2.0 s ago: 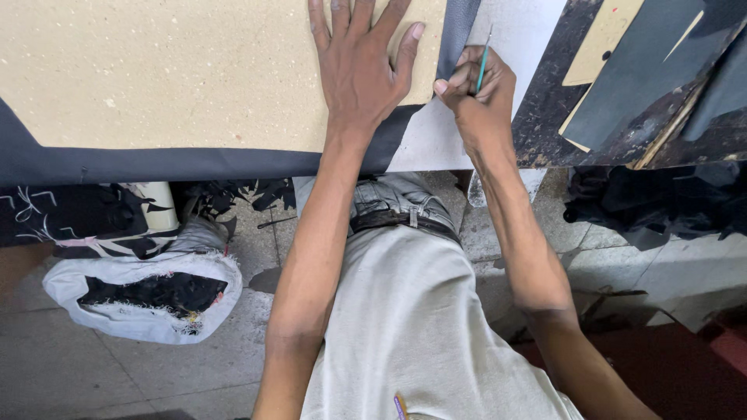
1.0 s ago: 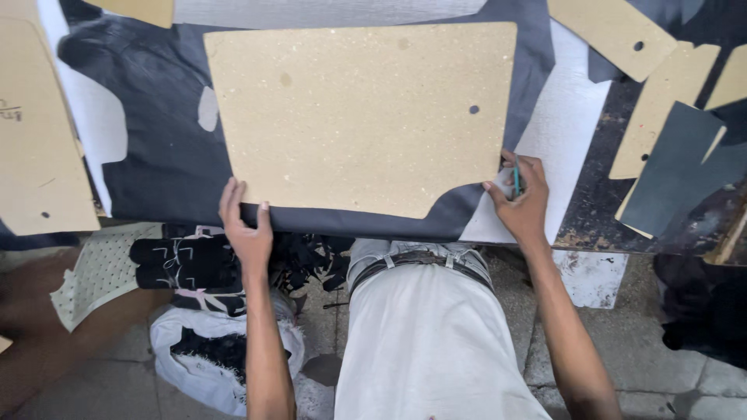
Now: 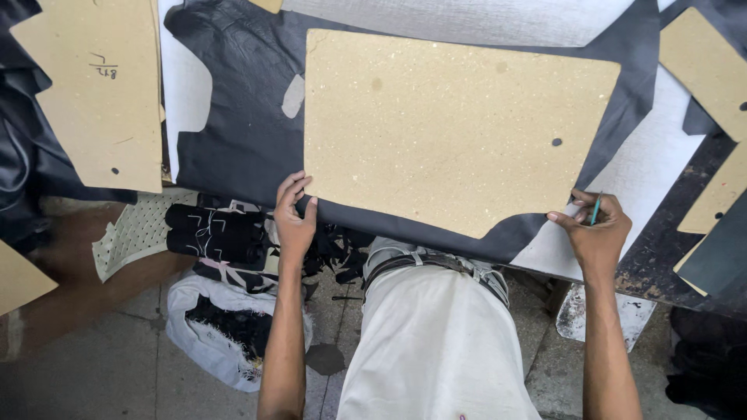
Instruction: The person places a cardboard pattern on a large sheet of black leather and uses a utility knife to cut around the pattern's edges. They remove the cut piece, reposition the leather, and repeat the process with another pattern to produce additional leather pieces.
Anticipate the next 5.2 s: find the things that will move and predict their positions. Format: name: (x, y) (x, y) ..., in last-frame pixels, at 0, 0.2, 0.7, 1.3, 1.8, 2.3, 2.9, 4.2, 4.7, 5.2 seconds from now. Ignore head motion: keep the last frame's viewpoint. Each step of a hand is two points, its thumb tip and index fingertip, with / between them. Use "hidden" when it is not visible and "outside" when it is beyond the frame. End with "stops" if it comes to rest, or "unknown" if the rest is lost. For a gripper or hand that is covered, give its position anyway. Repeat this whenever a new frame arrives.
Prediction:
teal utility knife: (595, 210) (588, 203) (580, 177) (601, 187) (600, 197) (607, 212) (589, 219) (540, 141) (322, 132) (325, 136)
large cardboard pattern: (453, 128) (455, 127) (466, 130) (478, 140) (443, 125) (423, 126) (424, 131) (440, 119) (425, 111) (426, 107)
large black leather sheet: (245, 128) (245, 128) (264, 132) (266, 132) (257, 156) stops
left hand: (313, 199)/(310, 178) (300, 179)/(296, 158) (238, 13)/outside (246, 49)/(212, 30) (373, 138)/(340, 102) (353, 134)/(318, 100) (342, 135)/(309, 102) (390, 132)/(360, 93) (404, 132)/(385, 90) (414, 140)/(392, 98)
right hand: (549, 215)/(572, 200) (547, 213)/(580, 191) (532, 200)/(586, 163) (548, 209)/(615, 168) (564, 194)/(588, 181) (572, 210)/(579, 189) (561, 209)/(562, 194) (534, 151)/(539, 129) (314, 160)/(292, 153) (325, 182)/(310, 184)

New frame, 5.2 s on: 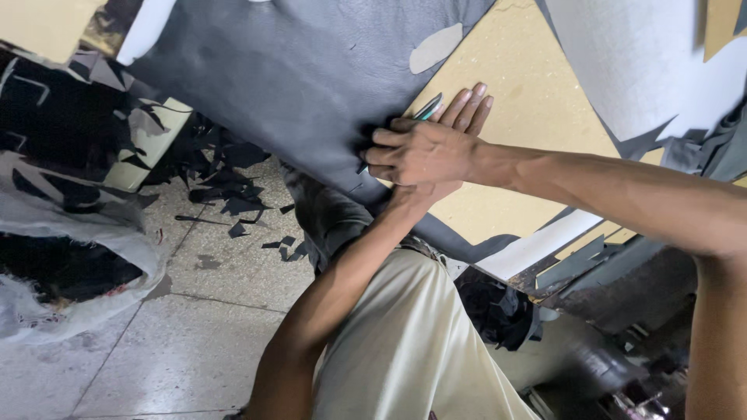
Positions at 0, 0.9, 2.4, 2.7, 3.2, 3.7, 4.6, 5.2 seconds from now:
teal utility knife: (426, 111) (522, 11) hidden (493, 255) (592, 188) (505, 259) (435, 213) (358, 162)
large cardboard pattern: (514, 128) (492, 135) (469, 144) (471, 155) (500, 140) (490, 132) (497, 157) (506, 169)
jagged black leather offcut: hidden hidden hidden hidden (574, 191) (524, 227) hidden hidden
left hand: (473, 144)/(483, 94) (466, 159)/(480, 119) (502, 221)/(548, 185) (491, 215)/(537, 182) (508, 217)/(550, 176) (500, 213)/(534, 172) (395, 132)/(398, 99) (407, 140)/(409, 115)
right hand: (395, 163)/(373, 156) (525, 22)/outside (572, 183)/(575, 187) (492, 257)/(496, 250) (589, 189)/(591, 188) (505, 271)/(505, 265) (403, 225)/(400, 211) (374, 188)/(368, 164)

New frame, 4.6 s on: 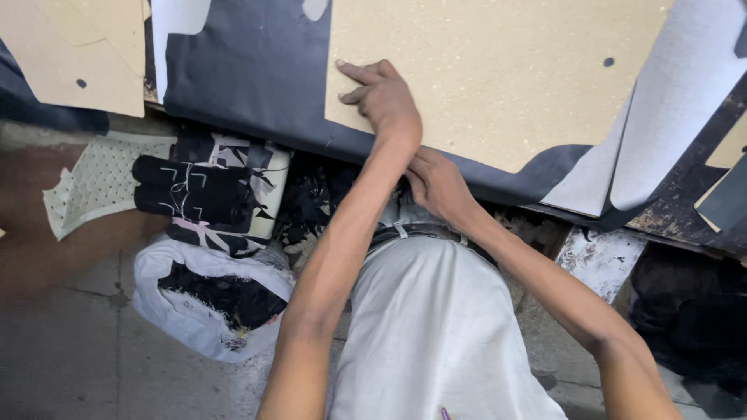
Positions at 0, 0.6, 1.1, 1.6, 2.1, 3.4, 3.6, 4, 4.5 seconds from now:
teal utility knife: (462, 157) (351, 131) (355, 135) (447, 164) (530, 186) hidden hidden (612, 285) (592, 142)
large cardboard pattern: (490, 64) (500, 65) (501, 78) (466, 105) hidden (489, 163) (491, 166) (454, 89) (477, 62)
left hand: (375, 93)/(349, 60) (381, 92)/(367, 69) (388, 89)/(372, 78) (368, 91)/(357, 84) unknown
right hand: (409, 171)/(398, 157) (376, 149)/(355, 127) (380, 166)/(360, 133) (473, 193)/(457, 163) (558, 206)/(537, 175) (638, 176)/(620, 160) (654, 182)/(636, 167) (621, 275)/(624, 277) (578, 141)/(592, 144)

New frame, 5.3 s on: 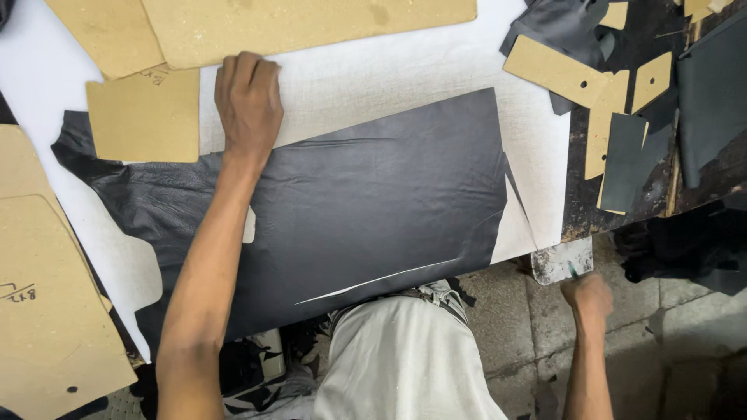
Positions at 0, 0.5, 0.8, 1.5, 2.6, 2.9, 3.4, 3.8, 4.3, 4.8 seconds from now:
teal utility knife: (574, 273) (534, 190) (515, 178) (539, 178) (560, 6) (529, 101) (497, 241) (565, 207) (497, 185) (544, 250)
large cardboard pattern: (309, 23) (328, 31) hidden hidden hidden hidden hidden hidden hidden hidden
large black leather sheet: (175, 222) (175, 222) (175, 222) (175, 222) (175, 222) (175, 222) (207, 272) (169, 339) (225, 290) (177, 325)
black leather panel: (379, 198) (379, 198) (379, 197) (395, 193) (355, 30) (316, 2) (351, 20) (376, 32) stops
small square cardboard pattern: (146, 114) (143, 117) (138, 114) hidden (57, 34) (57, 34) hidden hidden hidden hidden
left hand: (274, 71)/(275, 71) (128, 166)/(124, 155) (139, 155)/(153, 143) (267, 268)/(262, 257) (124, 16)/(156, 0) (156, 83)/(143, 64) (172, 277)/(135, 289) (115, 256)/(126, 247) (152, 207)/(144, 217) (61, 321)/(87, 350)
right hand: (564, 283)/(573, 286) (518, 199)/(533, 197) (494, 186)/(521, 181) (519, 179)/(523, 188) outside (511, 95)/(504, 91) (477, 252)/(490, 254) (536, 192)/(543, 201) (473, 189)/(488, 185) (525, 234)/(521, 239)

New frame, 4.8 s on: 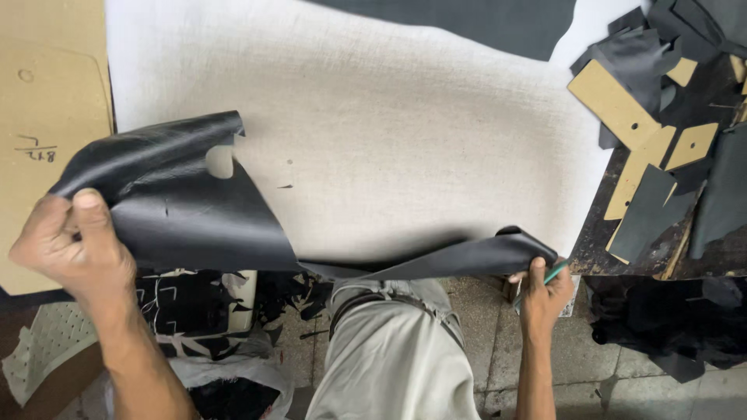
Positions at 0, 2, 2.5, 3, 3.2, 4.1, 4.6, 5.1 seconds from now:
teal utility knife: (553, 273) (518, 210) (581, 212) (639, 154) (564, 220) (525, 202) (524, 217) (527, 226)
large black leather sheet: (210, 222) (362, 215) (322, 230) (357, 152) (357, 152) (368, 165) (366, 158) (367, 167)
right hand: (540, 253)/(533, 257) (511, 194)/(504, 196) (573, 183)/(566, 196) (636, 130)/(620, 133) (558, 197)/(547, 209) (504, 193)/(508, 207) (499, 207)/(506, 213) (504, 208)/(513, 224)

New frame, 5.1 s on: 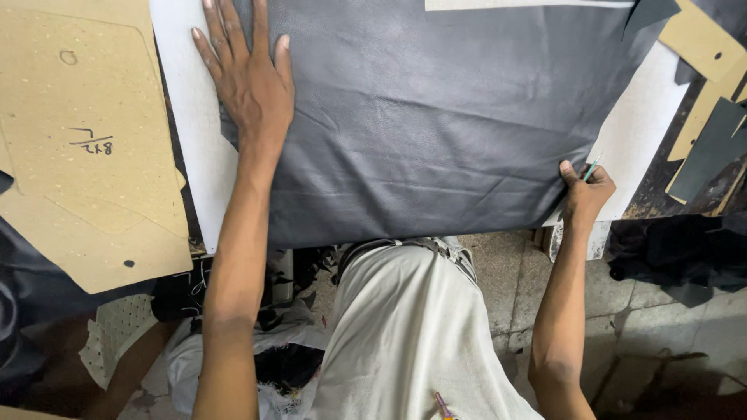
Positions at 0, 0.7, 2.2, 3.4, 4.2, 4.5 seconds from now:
teal utility knife: (589, 171) (586, 171) (585, 179) (649, 167) stops
large black leather sheet: (426, 123) (416, 135) (412, 163) (424, 196) (395, 138) (399, 135)
left hand: (286, 34)/outside (382, 126)/(381, 89) (454, 161)/(428, 113) (270, 191)/(232, 164) (274, 199)/(243, 173) (273, 202)/(244, 174)
right hand: (561, 155)/(573, 170) (560, 154)/(569, 172) (559, 151)/(571, 172) (609, 331)/(573, 310) (375, 200)/(395, 148) (362, 200)/(385, 139)

